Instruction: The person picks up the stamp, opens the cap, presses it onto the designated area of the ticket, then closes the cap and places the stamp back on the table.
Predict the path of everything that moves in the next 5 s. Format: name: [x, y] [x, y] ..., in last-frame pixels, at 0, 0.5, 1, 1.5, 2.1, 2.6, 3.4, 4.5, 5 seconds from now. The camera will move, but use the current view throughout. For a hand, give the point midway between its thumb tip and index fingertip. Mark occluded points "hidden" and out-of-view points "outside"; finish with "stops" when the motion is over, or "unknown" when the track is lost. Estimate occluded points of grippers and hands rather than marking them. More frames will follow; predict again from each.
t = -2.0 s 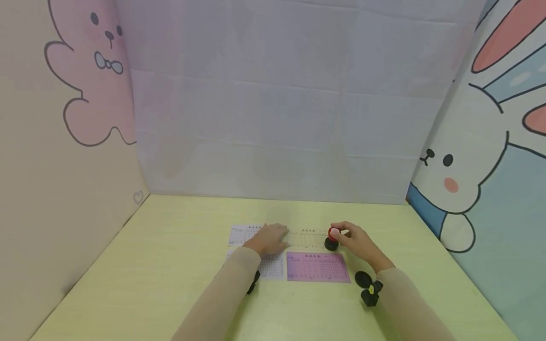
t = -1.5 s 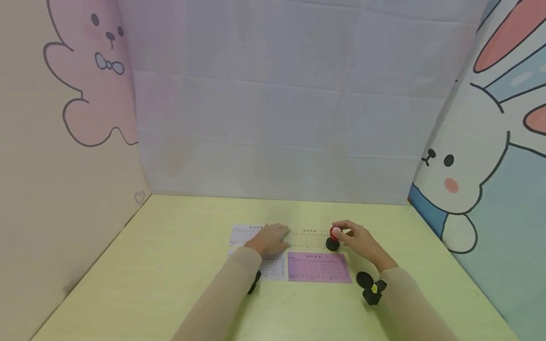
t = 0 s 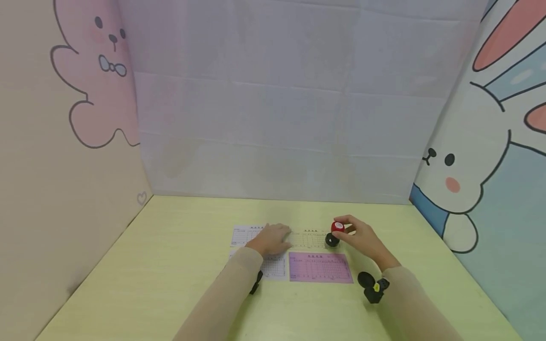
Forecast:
red-handled stamp with black base: [335, 234] [339, 229] [340, 229] [334, 232] [314, 235] [303, 237] [296, 243] [283, 256] [278, 260]
left hand: [290, 237] [291, 233] [286, 228] [276, 230] [258, 239] [245, 248] [231, 261] unknown
right hand: [333, 227] [337, 222] [338, 222] [331, 225] [311, 228] [299, 231] [292, 236] [278, 252] [273, 257]

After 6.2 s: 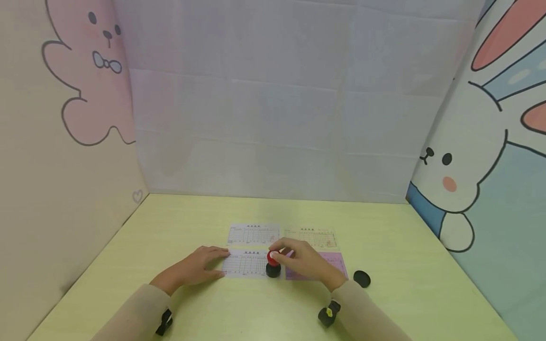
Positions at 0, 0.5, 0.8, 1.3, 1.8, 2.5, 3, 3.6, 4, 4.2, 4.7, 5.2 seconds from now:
red-handled stamp with black base: [274, 263] [274, 263] [274, 264] [273, 264] [273, 264] [273, 264] [273, 264] [273, 263] [272, 262] [273, 260] [276, 255] [285, 254]
right hand: [269, 255] [269, 256] [269, 255] [269, 258] [269, 257] [269, 258] [269, 257] [268, 260] [268, 260] [268, 257] [272, 251] [281, 251]

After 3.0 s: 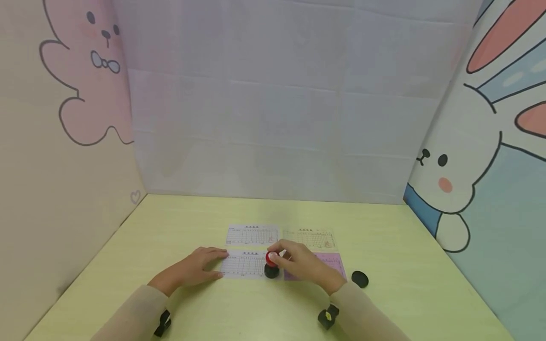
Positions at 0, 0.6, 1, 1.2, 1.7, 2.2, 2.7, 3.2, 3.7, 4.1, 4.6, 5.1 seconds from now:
red-handled stamp with black base: [272, 264] [272, 264] [271, 263] [272, 260] [275, 255] [284, 254] [297, 255] [308, 255] [320, 258] [330, 261] [339, 261] [348, 261]
right hand: [267, 257] [266, 260] [267, 260] [267, 257] [271, 252] [279, 251] [292, 251] [304, 251] [317, 252] [326, 256] [336, 255] [345, 254]

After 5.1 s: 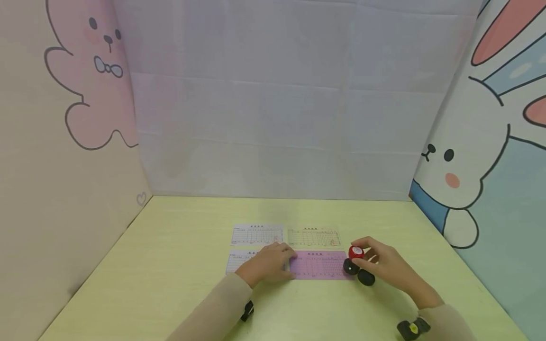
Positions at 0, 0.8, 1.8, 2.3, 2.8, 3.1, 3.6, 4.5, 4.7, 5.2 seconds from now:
red-handled stamp with black base: [353, 260] [345, 264] stops
right hand: [350, 253] [341, 259] [342, 256] [342, 256] [341, 258] [341, 258] [341, 258] [340, 257] [341, 257] [340, 261]

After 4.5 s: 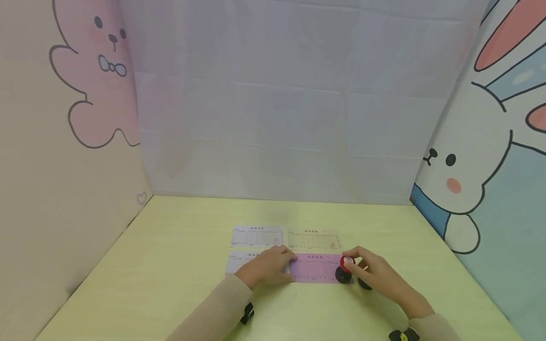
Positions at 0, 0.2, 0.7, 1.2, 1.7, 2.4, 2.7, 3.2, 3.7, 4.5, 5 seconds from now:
red-handled stamp with black base: [346, 269] [345, 269] [345, 269] [350, 263] [360, 263] [382, 265] [389, 265] [396, 267] [395, 268] [394, 269] [381, 268]
round black stamp cap: [366, 282] [366, 282] [366, 282] [366, 282] [366, 282] [366, 282] [366, 282] [366, 280] [366, 280] [363, 271] [346, 262]
left hand: [295, 269] [295, 269] [295, 270] [297, 270] [308, 269] [350, 277] [360, 278] [371, 282] [371, 285] [368, 274] [351, 265]
right hand: [341, 260] [342, 260] [341, 264] [347, 259] [358, 258] [379, 260] [387, 259] [394, 260] [392, 261] [391, 261] [379, 261]

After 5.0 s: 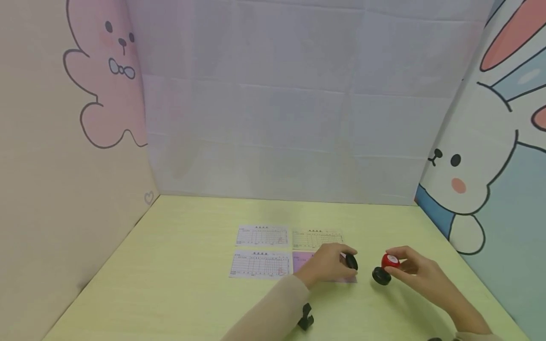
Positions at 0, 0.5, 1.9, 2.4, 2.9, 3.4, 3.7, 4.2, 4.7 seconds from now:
red-handled stamp with black base: [386, 268] [371, 263] [334, 256] [326, 256] [322, 258] [321, 260] [322, 259] [321, 254] [323, 254]
round black stamp cap: [352, 261] [337, 255] [310, 252] [306, 253] [305, 255] [304, 258] [304, 258] [304, 254] [307, 259]
left hand: [356, 265] [343, 257] [312, 255] [308, 255] stops
right hand: [384, 260] [371, 256] [340, 254] [332, 256] [328, 258] [327, 260] [327, 259] [325, 252] [326, 249]

